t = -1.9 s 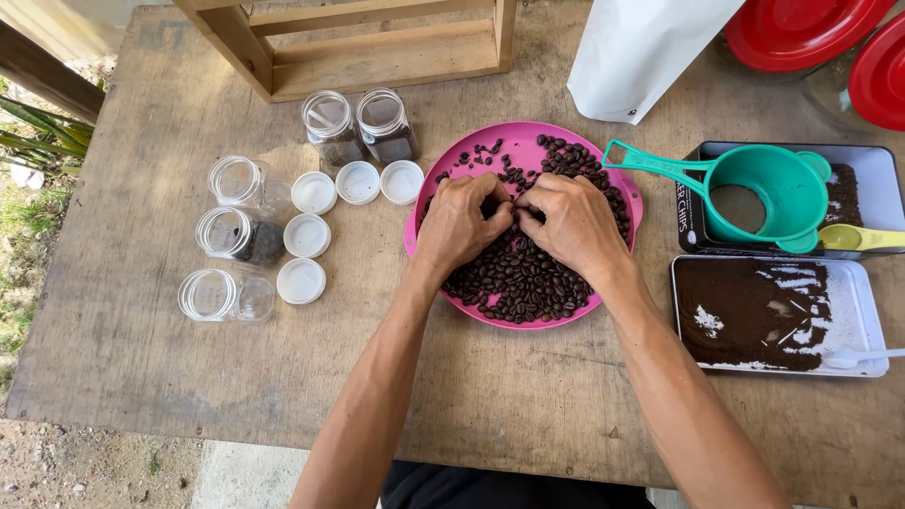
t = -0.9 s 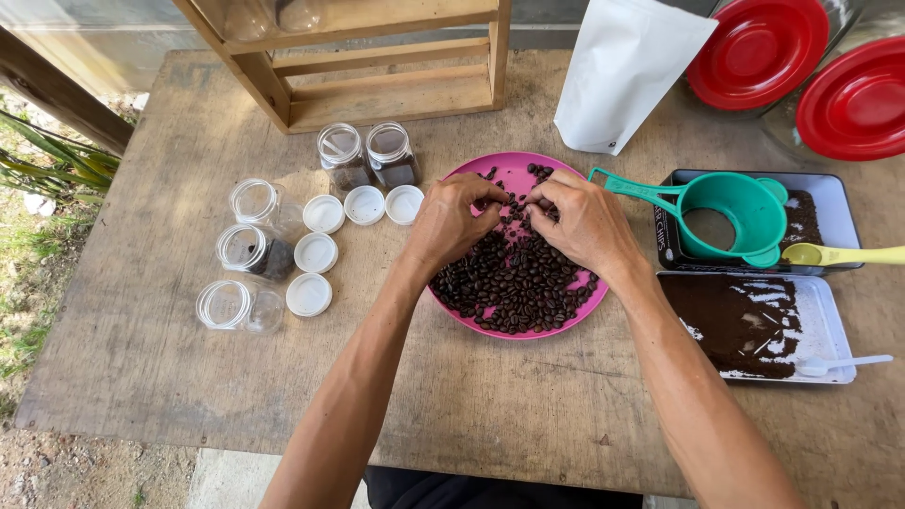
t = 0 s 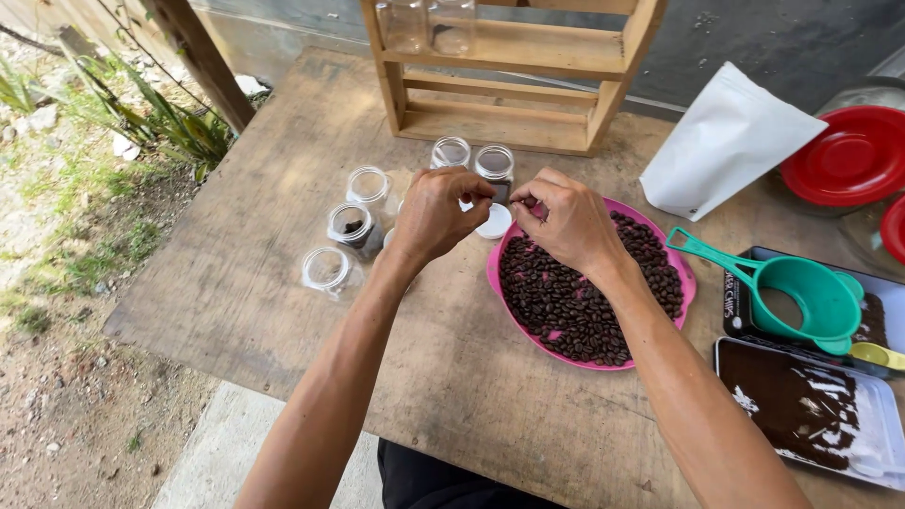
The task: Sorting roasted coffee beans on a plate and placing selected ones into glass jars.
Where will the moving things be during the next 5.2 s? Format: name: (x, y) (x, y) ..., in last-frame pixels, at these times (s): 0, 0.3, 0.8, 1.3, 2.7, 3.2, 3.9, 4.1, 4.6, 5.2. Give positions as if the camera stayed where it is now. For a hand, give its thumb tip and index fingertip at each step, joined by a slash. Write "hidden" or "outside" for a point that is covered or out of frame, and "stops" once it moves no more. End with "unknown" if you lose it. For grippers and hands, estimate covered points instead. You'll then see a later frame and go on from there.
pinch of roasted coffee beans: (505, 199) (431, 195) (346, 193) (330, 189) hidden hidden hidden hidden hidden hidden
left hand: (491, 202)/(493, 196) (424, 197)/(424, 191) (343, 198)/(343, 194) (328, 191)/(332, 185) (368, 200)/(361, 204) (471, 203)/(466, 206) (575, 221)/(576, 219) (582, 226)/(584, 223) (565, 256)/(565, 255) (564, 269)/(560, 266)
right hand: (517, 204)/(518, 202) (442, 203)/(446, 200) (349, 200)/(354, 196) (333, 190)/(335, 186) (373, 199)/(378, 199) (477, 209)/(482, 201) (579, 222)/(583, 214) (584, 230)/(589, 224) (579, 261)/(580, 256) (566, 277)/(573, 275)

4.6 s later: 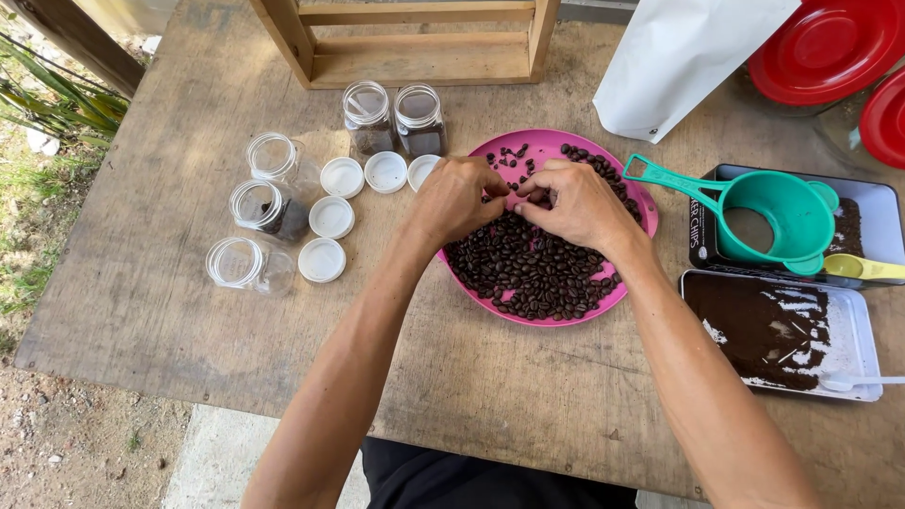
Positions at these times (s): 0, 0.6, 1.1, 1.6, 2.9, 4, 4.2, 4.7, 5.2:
pinch of roasted coffee beans: hidden hidden (511, 209) (517, 186) (393, 156) (173, 206) (172, 199) (168, 179) (185, 180)
left hand: (505, 198)/(506, 196) (508, 212)/(505, 209) (508, 212)/(503, 211) (513, 190)/(507, 193) (391, 167)/(383, 171) (170, 210)/(171, 214) (167, 204)/(170, 207) (163, 184)/(166, 190) (177, 182)/(181, 187)
right hand: (518, 203)/(520, 196) (509, 222)/(518, 218) (516, 215)/(521, 215) (523, 190)/(531, 189) (398, 161)/(412, 157) (169, 206)/(177, 195) (166, 197)/(174, 186) (170, 178)/(173, 170) (186, 177)/(186, 167)

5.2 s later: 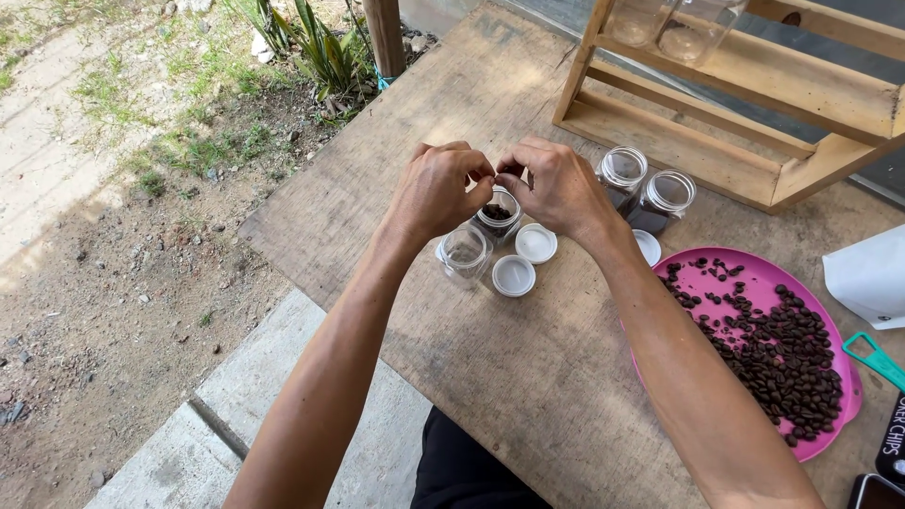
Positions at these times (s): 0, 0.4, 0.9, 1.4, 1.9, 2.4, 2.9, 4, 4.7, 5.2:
left hand: (489, 179)/(486, 183) (497, 188)/(491, 192) (494, 195)/(489, 197) (496, 198)/(491, 197) (498, 198)/(494, 195) (497, 195)/(494, 196) (525, 187)/(522, 185) (777, 298)/(789, 281) (782, 350)/(786, 344) (773, 390)/(783, 383)
right hand: (499, 178)/(503, 171) (501, 188)/(507, 180) (499, 193)/(503, 188) (498, 196)/(502, 188) (501, 196)/(504, 189) (500, 198)/(504, 195) (525, 200)/(528, 194) (797, 301)/(808, 284) (785, 361)/(793, 342) (795, 395)/(796, 388)

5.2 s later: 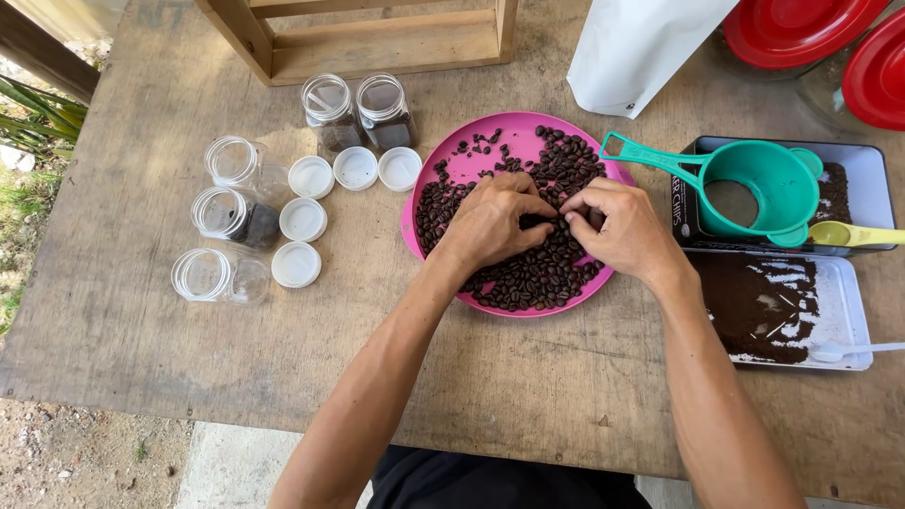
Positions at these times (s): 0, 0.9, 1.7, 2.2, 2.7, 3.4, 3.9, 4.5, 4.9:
pinch of roasted coffee beans: hidden hidden (573, 204) (572, 149) (519, 135) (285, 173) (168, 206) (157, 206) (159, 194)
left hand: (548, 227)/(554, 215) (528, 224)/(527, 224) (527, 200)/(537, 198) (521, 164)/(528, 156) (471, 152)/(472, 141) (273, 187)/(276, 180) (168, 213)/(163, 212) (155, 217)/(155, 216) (157, 207)/(157, 204)
right hand: (567, 219)/(565, 212) (577, 239)/(575, 225) (577, 213)/(573, 201) (580, 161)/(572, 144) (524, 141)/(515, 124) (303, 181)/(288, 170) (177, 208)/(156, 202) (165, 208)/(150, 202) (168, 197)/(153, 193)

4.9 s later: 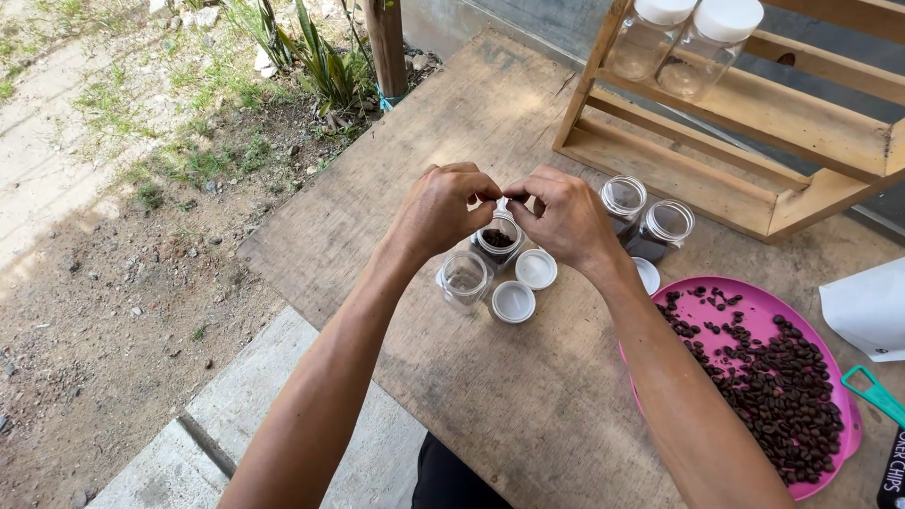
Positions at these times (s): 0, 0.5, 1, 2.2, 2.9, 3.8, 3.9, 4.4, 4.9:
pinch of roasted coffee beans: (505, 198) (502, 212) (501, 217) hidden hidden hidden hidden hidden hidden
left hand: (493, 205)/(493, 202) (497, 215)/(497, 212) (496, 219)/(500, 212) (571, 215)/(581, 172) (775, 290)/(805, 253) (839, 343)/(870, 316) (830, 349)/(859, 322) (782, 379)/(798, 364) (774, 369)/(785, 355)
right hand: (512, 205)/(504, 196) (507, 214)/(504, 206) (503, 219)/(505, 219) (592, 252)/(603, 207) (804, 317)/(838, 278) (851, 368)/(880, 336) (835, 372)/(859, 343) (796, 391)/(802, 369) (790, 381)/(795, 361)

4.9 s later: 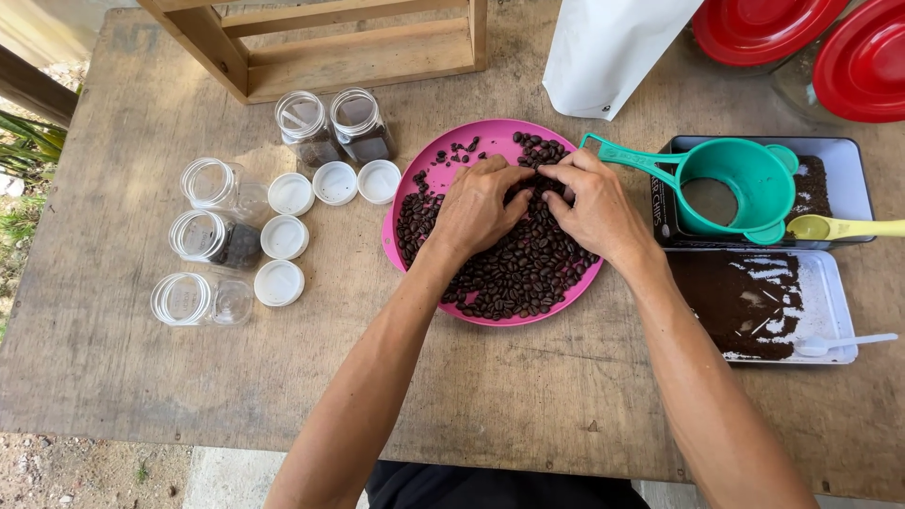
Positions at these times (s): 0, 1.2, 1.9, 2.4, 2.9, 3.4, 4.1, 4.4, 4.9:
pinch of roasted coffee beans: hidden hidden (532, 188) (544, 148) (471, 144) (351, 158) (187, 221) (127, 255) (126, 286)
left hand: (527, 195)/(531, 175) (529, 200)/(532, 191) (524, 189)/(527, 186) (517, 156)/(524, 153) (462, 144)/(461, 138) (348, 165)/(348, 156) (184, 226)/(184, 219) (124, 258)/(124, 255) (119, 290)/(120, 285)
right hand: (547, 195)/(540, 174) (540, 202)/(541, 193) (542, 196)/(541, 187) (560, 155)/(560, 143) (483, 156)/(483, 145) (347, 162)/(362, 157) (196, 222)/(194, 217) (135, 256)/(131, 250) (130, 297)/(136, 285)

